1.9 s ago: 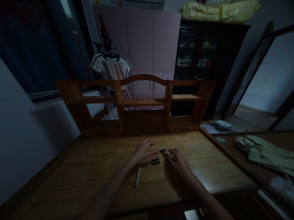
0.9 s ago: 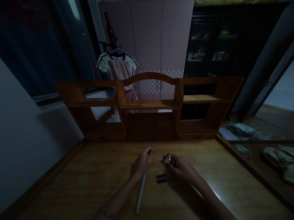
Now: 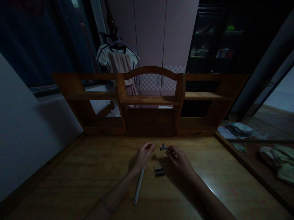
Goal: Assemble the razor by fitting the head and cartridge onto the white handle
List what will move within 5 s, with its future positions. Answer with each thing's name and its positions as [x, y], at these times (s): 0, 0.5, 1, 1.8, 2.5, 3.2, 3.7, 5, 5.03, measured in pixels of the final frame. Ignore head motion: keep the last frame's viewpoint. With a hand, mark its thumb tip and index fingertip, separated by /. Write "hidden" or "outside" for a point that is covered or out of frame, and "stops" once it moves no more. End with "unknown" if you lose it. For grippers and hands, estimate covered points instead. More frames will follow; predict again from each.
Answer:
dark razor cartridge: [162, 147] [160, 150] [160, 151] [161, 151] [155, 162] [148, 167] [152, 161] [161, 169] [161, 168]
left hand: [154, 145]/[156, 146] [159, 151]/[161, 152] [158, 151]/[162, 152] [156, 150]/[161, 149] [160, 152]/[160, 148] [146, 170]/[150, 168] [154, 165]/[153, 161] [163, 166]/[165, 165] [162, 165]/[164, 165]
right hand: [169, 153]/[168, 154] [166, 156]/[164, 157] [165, 155]/[164, 157] [167, 154]/[167, 159] [173, 148]/[171, 151] [172, 150]/[170, 153] stops

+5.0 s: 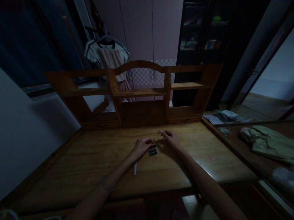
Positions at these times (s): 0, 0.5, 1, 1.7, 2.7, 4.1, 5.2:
white toothbrush with dark bristles: [136, 163] [136, 163] [136, 163] [138, 151] hidden [142, 133] [143, 132]
left hand: [154, 145]/[155, 144] [153, 146]/[154, 145] [152, 147]/[152, 141] [137, 154]/[136, 155] unknown

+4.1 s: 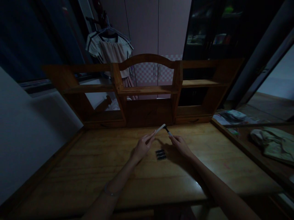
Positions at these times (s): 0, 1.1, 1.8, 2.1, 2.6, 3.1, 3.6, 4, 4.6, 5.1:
right hand: [170, 136]/[170, 142] [172, 136]/[175, 143] stops

